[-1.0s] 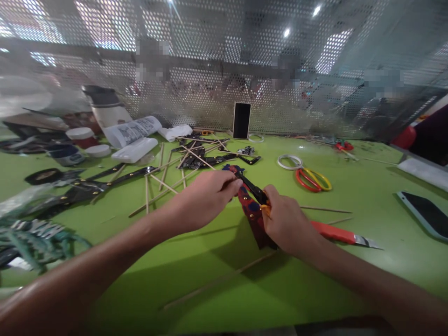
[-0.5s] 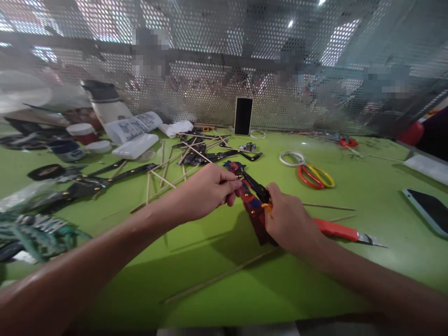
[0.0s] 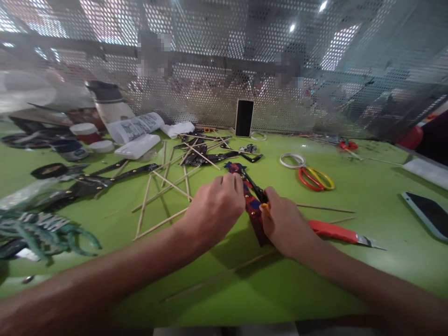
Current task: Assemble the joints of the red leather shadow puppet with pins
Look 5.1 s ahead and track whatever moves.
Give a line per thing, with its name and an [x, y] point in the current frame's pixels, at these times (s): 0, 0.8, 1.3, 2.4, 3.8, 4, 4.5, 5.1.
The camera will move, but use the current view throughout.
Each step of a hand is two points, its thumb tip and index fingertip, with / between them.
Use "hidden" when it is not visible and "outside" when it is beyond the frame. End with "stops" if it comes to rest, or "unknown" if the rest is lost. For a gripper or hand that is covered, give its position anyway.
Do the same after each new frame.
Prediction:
black and orange hand tool: [259, 193] [273, 187] [287, 216] [282, 222] [287, 216] [284, 217] [286, 220] [285, 224]
thin wooden stick: [178, 215] hidden hidden hidden [213, 226] [212, 228] [214, 227] [203, 226]
thin wooden stick: [144, 203] [150, 189] [170, 193] [178, 196] [181, 189] [177, 188] [193, 174] [193, 201]
left hand: [226, 189]/[234, 191] [243, 181]/[244, 193] [259, 225]/[258, 234] [252, 225]/[253, 236] [245, 217]/[236, 233] [247, 219]/[235, 235] [248, 217]/[242, 230] [243, 226]/[243, 238]
right hand: [266, 210]/[262, 207] [269, 196]/[266, 193] [283, 227]/[282, 205] [280, 235]/[284, 209] [282, 225]/[289, 204] [282, 228]/[286, 207] [288, 230]/[282, 213] [285, 236]/[284, 212]

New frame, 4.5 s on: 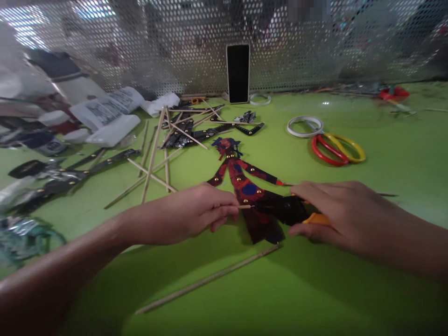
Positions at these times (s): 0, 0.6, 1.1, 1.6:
black and orange hand tool: [290, 210] [288, 216] [285, 221] [279, 215]
thin wooden stick: [189, 225] [171, 227] [175, 227] [174, 228]
thin wooden stick: [152, 159] [154, 196] [165, 194] [164, 199]
left hand: [236, 209]/[229, 226] [228, 222]/[227, 237] [224, 227]/[230, 229] [222, 222]/[225, 229]
right hand: [291, 227]/[288, 198] [286, 235]/[289, 198] [278, 241]/[281, 209] [273, 230]/[285, 198]

